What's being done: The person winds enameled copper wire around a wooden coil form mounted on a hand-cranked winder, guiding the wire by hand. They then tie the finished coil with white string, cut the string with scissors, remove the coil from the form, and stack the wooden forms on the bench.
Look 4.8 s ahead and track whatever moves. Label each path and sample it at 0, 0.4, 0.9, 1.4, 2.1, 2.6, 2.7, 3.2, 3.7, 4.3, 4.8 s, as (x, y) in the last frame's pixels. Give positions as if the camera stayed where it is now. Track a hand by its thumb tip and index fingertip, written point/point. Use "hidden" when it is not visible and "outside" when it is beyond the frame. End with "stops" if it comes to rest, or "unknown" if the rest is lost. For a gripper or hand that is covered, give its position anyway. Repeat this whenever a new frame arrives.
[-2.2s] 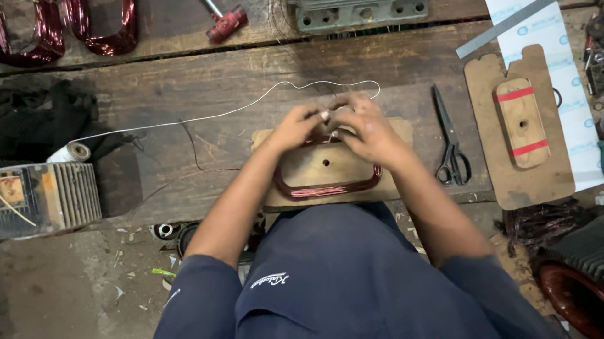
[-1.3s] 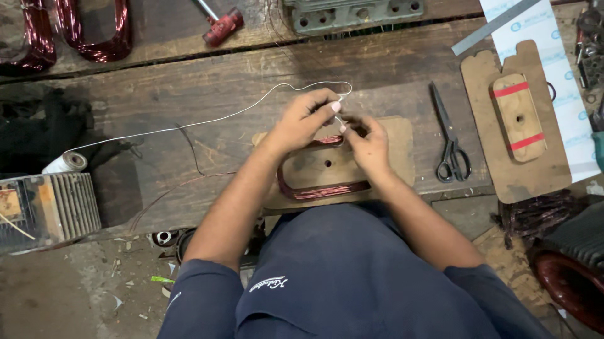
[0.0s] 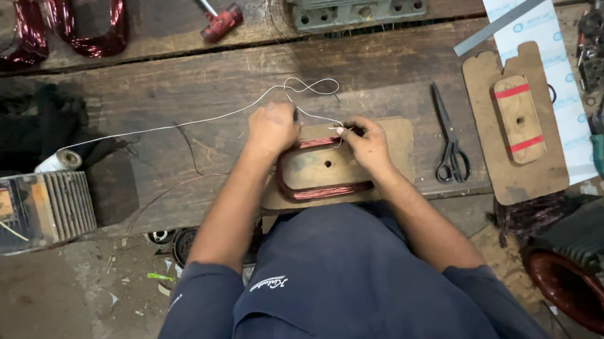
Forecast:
left hand: (302, 123)/(296, 114) (334, 129)/(335, 121) (331, 125)/(335, 129) (324, 130)/(326, 125) (332, 123)/(330, 122) (341, 126)/(341, 121) (339, 127)/(339, 123) (339, 123)/(341, 121) (337, 117)/(336, 111) stops
right hand: (334, 125)/(336, 124) (337, 128)/(338, 123) (337, 136)/(337, 129) (339, 131)/(340, 126) (336, 169)/(329, 164) (333, 163)/(328, 162) (331, 164)/(327, 163) (330, 164)/(327, 162) (327, 157)/(326, 160) stops

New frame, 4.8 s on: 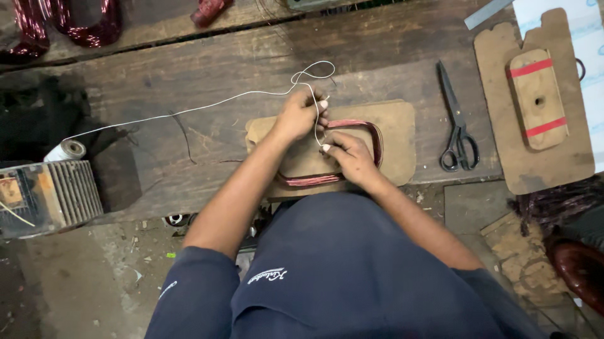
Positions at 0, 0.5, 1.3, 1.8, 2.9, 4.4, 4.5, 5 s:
left hand: (333, 98)/(332, 95) (327, 104)/(325, 99) (334, 119)/(333, 114) (334, 119)/(332, 114) (333, 118)/(328, 116) (332, 113)/(325, 110) stops
right hand: (322, 144)/(320, 147) (323, 146)/(322, 149) (367, 110)/(360, 109) (339, 73)/(336, 75) (336, 117)/(341, 108) (318, 128)/(320, 123) (317, 126)/(322, 119) (330, 120)/(330, 111)

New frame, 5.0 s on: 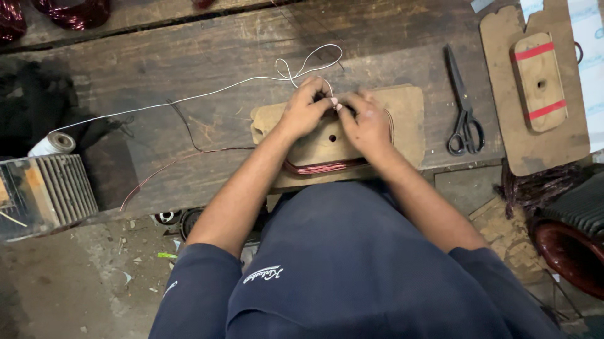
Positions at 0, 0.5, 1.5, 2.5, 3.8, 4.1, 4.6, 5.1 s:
white string: (256, 78) (256, 79) (247, 78) (239, 81) (255, 74) stops
black scissors: (464, 112) (464, 112) (464, 112) (464, 112) (346, 178) (342, 172) (337, 155) (333, 150)
left hand: (339, 96)/(332, 93) (330, 91)/(325, 87) (350, 95)/(352, 81) (325, 69)/(308, 52) (318, 82)/(314, 85) (319, 83)/(315, 87) (317, 87)/(313, 90) (316, 89)/(312, 93)
right hand: (337, 105)/(337, 96) (333, 127)/(332, 125) (323, 126)/(330, 118) (321, 85)/(326, 77) (381, 188)/(348, 200) (372, 175)/(343, 191) (363, 149)/(330, 169) (356, 147)/(327, 166)

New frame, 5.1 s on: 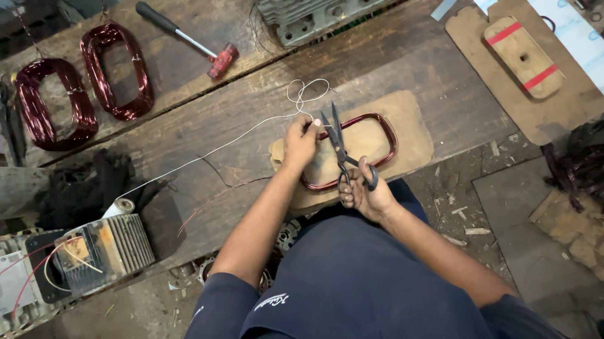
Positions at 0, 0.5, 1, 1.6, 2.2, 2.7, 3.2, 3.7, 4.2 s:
thin copper wire coil: (348, 152) (348, 152) (348, 152) (342, 152) (338, 152) (334, 152) (334, 148) (329, 155) (286, 175)
white string: (267, 120) (268, 119) (268, 119) (251, 128) stops
black scissors: (342, 156) (340, 152) (414, 137) (437, 101) stops
left hand: (320, 118)/(317, 123) (319, 122)/(314, 127) (319, 124)/(316, 129) (313, 153)/(306, 144) (278, 270)/(266, 278) (314, 188)/(298, 195) (313, 186)/(297, 190) (301, 195)/(292, 195) (253, 215)/(250, 208)
right hand: (366, 155)/(345, 180) (366, 151)/(344, 176) (418, 157)/(416, 152) (312, 136)/(288, 125) (351, 86)/(337, 60) (353, 123)/(347, 111) (352, 117)/(344, 111) (352, 124)/(332, 121) (319, 137)/(298, 136)

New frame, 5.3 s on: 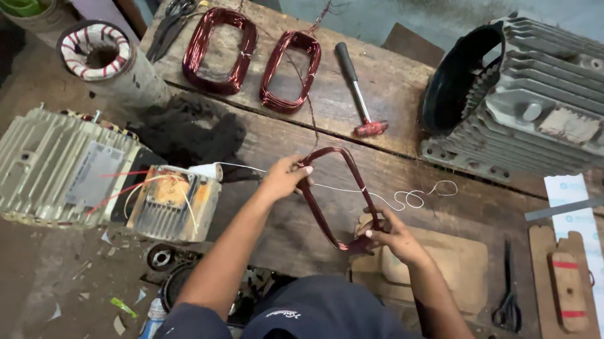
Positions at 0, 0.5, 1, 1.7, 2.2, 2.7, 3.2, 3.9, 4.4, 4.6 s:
thin copper wire coil: (340, 199) (328, 171) (318, 74) (292, 67) (279, 49) (280, 49) (296, 52) (293, 69) (288, 91) (288, 91)
left hand: (309, 169)/(311, 164) (307, 135)/(309, 131) (293, 189)/(285, 180) (292, 198)/(287, 191) (292, 198)/(286, 192) (292, 198)/(285, 193) (291, 198)/(285, 193) (290, 198)/(282, 196) stops
right hand: (369, 234)/(366, 211) (351, 210)/(352, 191) (323, 116)/(333, 99) (287, 85)/(299, 81) (264, 84)/(271, 60) (262, 69)/(266, 61) (296, 75)/(301, 68) (289, 119)/(292, 103) (302, 133)/(304, 109) (338, 167)/(342, 152)

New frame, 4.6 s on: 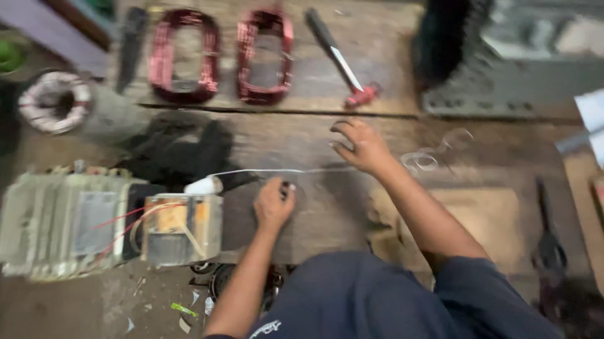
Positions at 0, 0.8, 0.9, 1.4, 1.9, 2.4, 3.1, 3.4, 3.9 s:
wooden coil form with blue marking: (453, 229) (452, 234) (447, 233) (433, 237) (432, 238) (432, 236) (451, 230) stops
wooden coil form with red tape stripes: (590, 198) (590, 198) (590, 198) (590, 198) (590, 198) (590, 198) (595, 219) (563, 230) (467, 224)
left hand: (292, 187)/(283, 186) (368, 242)/(351, 218) (361, 249)/(342, 233) (355, 262)/(345, 250) (355, 264)/(345, 250) (349, 253)/(333, 238) (532, 243)/(543, 217) (497, 210)/(499, 174) (401, 244)/(379, 220)
right hand: (334, 146)/(335, 129) (490, 236)/(514, 219) (492, 235)/(513, 220) (499, 242)/(505, 234) (499, 245)/(508, 239) (504, 240)/(513, 229) outside (600, 308)/outside (528, 238)/(522, 224)

